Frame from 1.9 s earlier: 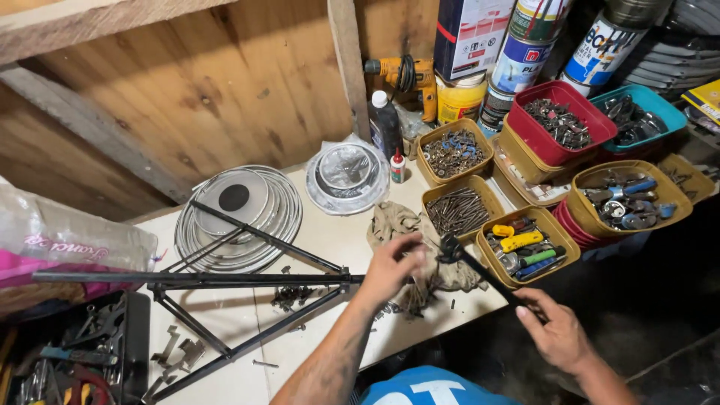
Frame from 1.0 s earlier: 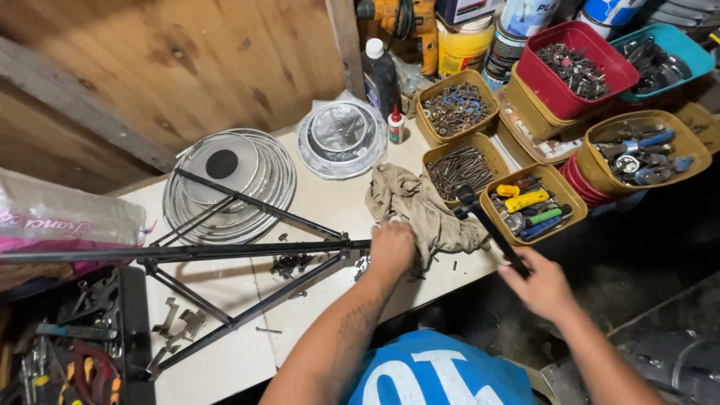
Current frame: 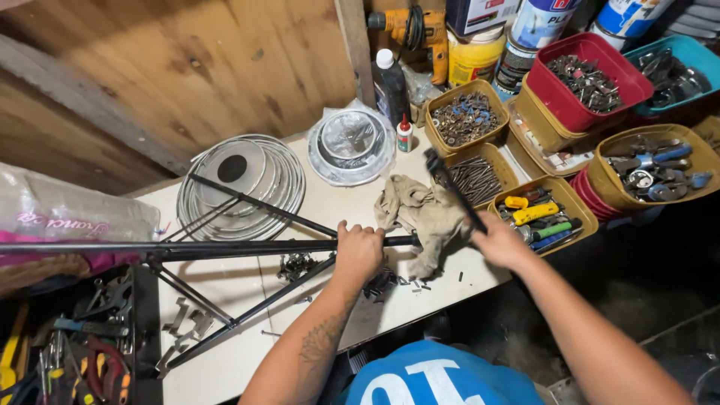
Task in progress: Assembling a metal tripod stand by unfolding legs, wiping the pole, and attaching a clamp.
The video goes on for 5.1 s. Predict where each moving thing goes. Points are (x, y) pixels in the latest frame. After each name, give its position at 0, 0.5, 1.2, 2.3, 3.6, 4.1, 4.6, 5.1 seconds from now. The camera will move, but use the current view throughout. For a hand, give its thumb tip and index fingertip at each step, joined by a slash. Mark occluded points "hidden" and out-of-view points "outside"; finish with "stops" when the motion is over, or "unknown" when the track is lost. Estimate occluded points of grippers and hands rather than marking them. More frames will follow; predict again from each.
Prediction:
black pole with clamp: (484, 231) (464, 169) (552, 251) (564, 291) (567, 308) (549, 294) (519, 284) (532, 296)
beige cloth rag: (425, 216) (420, 182) (416, 177) stops
pile of small dark screws: (384, 283) (384, 283) (384, 283) (384, 283) (319, 286) (329, 282) stops
long thin bolt: (270, 333) (270, 333) (270, 333) (270, 333) (270, 333) (270, 333) (287, 326) hidden
left hand: (377, 241)/(379, 240) (371, 242)/(373, 240) (450, 273)/(453, 265) (449, 284)/(448, 277) (370, 258)/(366, 245) (341, 314)/(339, 296) (288, 332)/(289, 323) (325, 329)/(326, 326)
right hand: (472, 235)/(469, 221) (437, 175)/(432, 156) (531, 248)/(518, 221) (543, 288)/(529, 263) (547, 310)/(534, 286) (530, 296)/(515, 271) (503, 287)/(487, 263) (517, 298)/(503, 273)

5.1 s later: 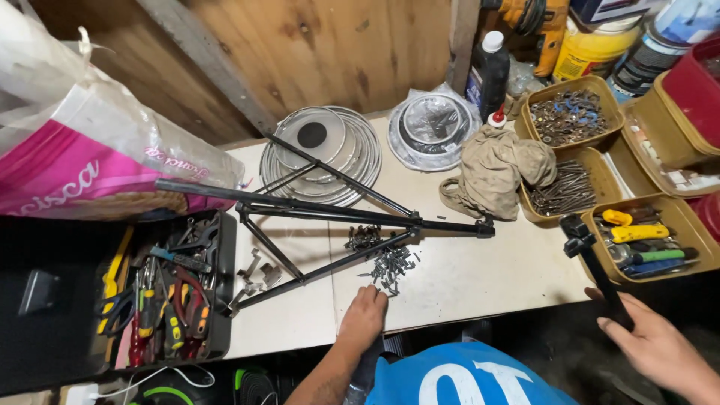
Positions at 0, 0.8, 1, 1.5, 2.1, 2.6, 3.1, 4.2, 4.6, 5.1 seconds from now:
black pole with clamp: (622, 321) (613, 319) (615, 319) (627, 331) (609, 330) (612, 336) (634, 347) (612, 331) (592, 330) (573, 345)
pile of small dark screws: (390, 266) (390, 266) (400, 260) (371, 263) (378, 260) stops
left hand: (379, 308)/(381, 305) (405, 304)/(406, 307) (387, 271)/(390, 273) (406, 261)/(410, 266) (428, 268)/(427, 271) (419, 274)/(420, 268) (456, 223)/(452, 223) (432, 267)/(413, 241) (514, 297)/(509, 269) (480, 308)/(483, 302)
right hand: (603, 319)/(588, 289) (593, 318)/(577, 290) (594, 317)/(581, 290) (607, 329)/(594, 302) (589, 325)/(579, 301) (596, 334)/(585, 309) (614, 342)/(612, 316) (594, 327)/(582, 306) (573, 325)/(556, 304) (544, 334)/(531, 319)

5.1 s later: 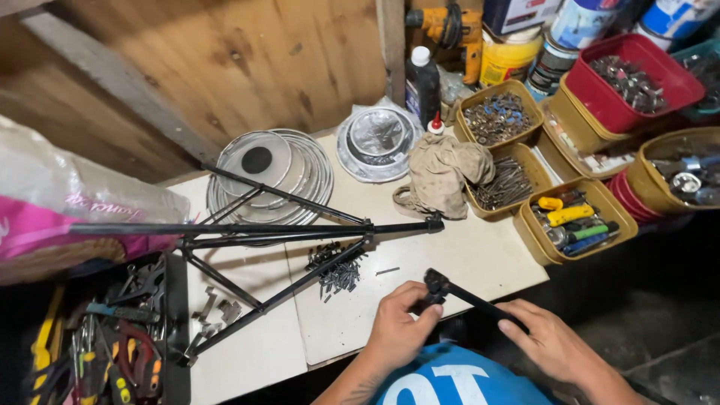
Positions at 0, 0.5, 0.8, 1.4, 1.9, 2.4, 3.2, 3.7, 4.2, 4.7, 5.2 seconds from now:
black pole with clamp: (526, 327) (566, 331) (588, 333) (605, 336) (605, 338) (604, 338) (601, 338) (599, 339) (595, 337) (569, 209) (522, 176)
left hand: (438, 306)/(440, 301) (438, 306)/(438, 310) (441, 309)/(444, 302) (446, 306)/(442, 316) (446, 307)/(441, 317) (446, 308)/(441, 316) (446, 307)/(442, 319) (445, 306)/(440, 318) (445, 306)/(443, 303) (420, 306)/(416, 299) (395, 314)/(384, 303)
right hand: (502, 321)/(490, 309) (500, 326)/(490, 316) (501, 325)/(491, 320) (503, 325)/(492, 320) (503, 325)/(493, 321) (503, 325)/(492, 320) (504, 325)/(494, 322) (503, 325)/(493, 320) (504, 323)/(494, 317) (496, 193)/(491, 168) (457, 180)/(434, 156)

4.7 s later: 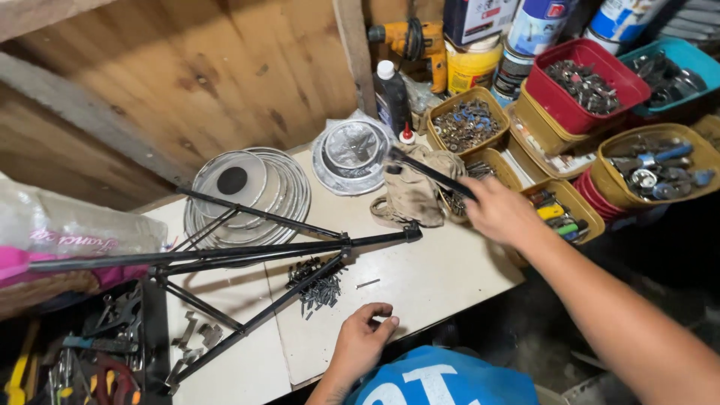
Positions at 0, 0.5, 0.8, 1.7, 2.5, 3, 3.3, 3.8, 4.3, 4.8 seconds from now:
black metal tripod stand: (250, 253) (250, 253) (255, 257) (276, 261) (274, 290) (301, 277) (292, 274) (333, 279) (340, 278) (333, 275)
black pole with clamp: (512, 219) (482, 185) (488, 173) (529, 192) stops
left hand: (396, 318)/(393, 311) (375, 327)/(365, 316) (389, 250)/(387, 240) (422, 247)/(424, 245) (422, 282)/(432, 275) (471, 268)/(454, 265) (464, 261)/(450, 257) (472, 269)/(461, 268) (468, 273)/(461, 268) (455, 265)/(447, 262)
right hand: (464, 201)/(459, 177) (431, 189)/(407, 166) (426, 190)/(423, 174) (479, 224)/(475, 217) (501, 251)/(495, 249) (543, 202)/(514, 229) (540, 198)/(509, 219) (549, 211)/(524, 199) (517, 210)/(533, 191) (553, 186)/(504, 200)

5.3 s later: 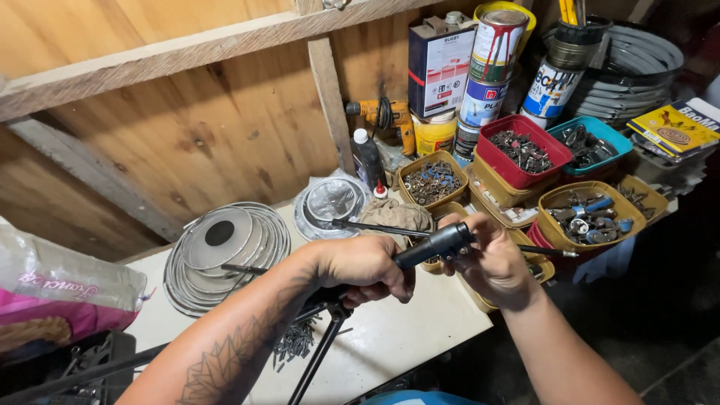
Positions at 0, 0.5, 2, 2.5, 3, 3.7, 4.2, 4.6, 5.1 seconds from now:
black metal tripod stand: (302, 304) (304, 305) (305, 311) (306, 310) (306, 310) (306, 311) (306, 313) (315, 324) (314, 339)
left hand: (405, 299)/(400, 298) (405, 303)/(394, 302) (404, 314)/(391, 311) (406, 310)/(394, 307) (405, 311)/(397, 309) (403, 312)/(396, 311) (403, 312)/(390, 314) (426, 312)/(399, 320) (430, 330)/(399, 335)
right hand: (460, 260)/(463, 232) (470, 255)/(457, 229) (490, 255)/(470, 247) (485, 252)/(450, 243) (488, 242)/(463, 242) (477, 269)/(481, 259) (496, 248)/(480, 232) (430, 292)/(442, 267) (438, 308)/(447, 282)

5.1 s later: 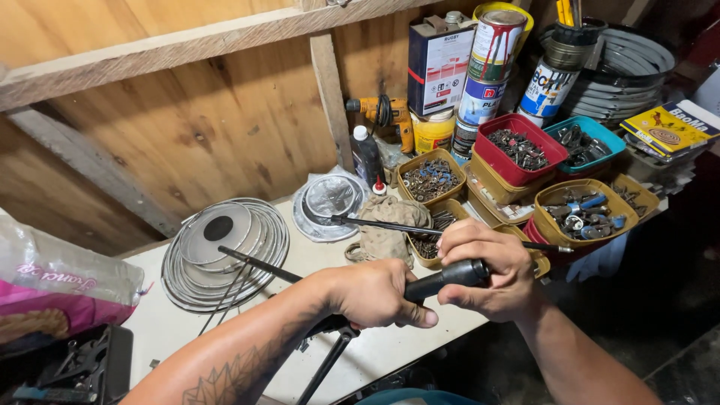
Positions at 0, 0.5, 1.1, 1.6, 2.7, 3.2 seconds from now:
black metal tripod stand: (315, 326) (318, 329) (304, 311) (293, 309) (279, 278) (273, 280)
left hand: (427, 319)/(397, 324) (439, 328)/(396, 323) (421, 305)/(397, 308) (411, 265)/(397, 257) (436, 258)/(407, 261) (429, 255)/(406, 261)
right hand: (437, 295)/(445, 270) (445, 308)/(448, 273) (460, 278)/(441, 246) (450, 269)/(445, 238) (474, 242)/(487, 190) (475, 239)/(484, 194)

